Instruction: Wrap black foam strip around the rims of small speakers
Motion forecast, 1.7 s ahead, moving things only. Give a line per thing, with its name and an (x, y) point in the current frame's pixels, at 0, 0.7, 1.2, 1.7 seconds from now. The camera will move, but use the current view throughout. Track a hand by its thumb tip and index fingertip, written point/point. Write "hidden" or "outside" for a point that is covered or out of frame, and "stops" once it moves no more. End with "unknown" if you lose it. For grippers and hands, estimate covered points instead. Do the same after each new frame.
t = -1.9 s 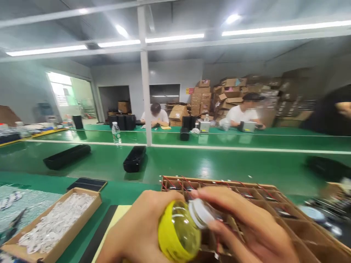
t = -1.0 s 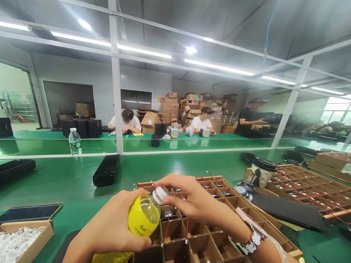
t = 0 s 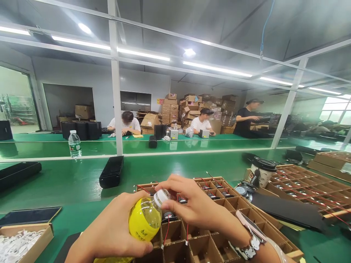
yellow drink bottle: (145, 218) (143, 227) (146, 235) (153, 225)
white bottle cap: (162, 198) (162, 206) (169, 212) (171, 205)
left hand: (148, 247)/(155, 216) (145, 261)/(150, 227) outside/(155, 234) (154, 255)/(158, 226)
right hand: (160, 206)/(155, 194) (162, 215)/(154, 203) (161, 230)/(172, 213) (170, 208)/(173, 208)

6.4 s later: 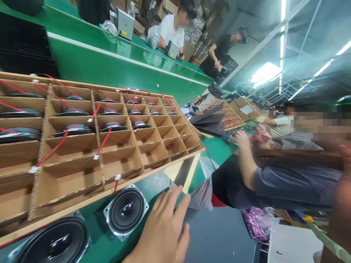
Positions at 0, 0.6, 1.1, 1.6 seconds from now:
small black speaker with red wire: (55, 243) (66, 255) outside outside
left hand: (180, 218)/(190, 199) outside outside outside

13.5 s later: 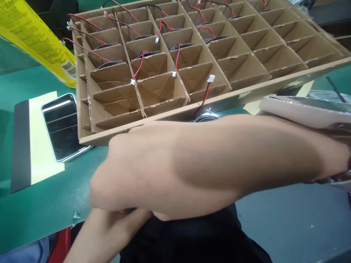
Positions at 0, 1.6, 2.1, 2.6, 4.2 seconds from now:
small black speaker with red wire: hidden (167, 177) (148, 155) hidden (141, 152)
black foam strip: hidden (185, 181) (164, 158) hidden (159, 154)
left hand: (155, 194)/(155, 202) (149, 173)/(153, 157) (137, 164)/(132, 150) unknown

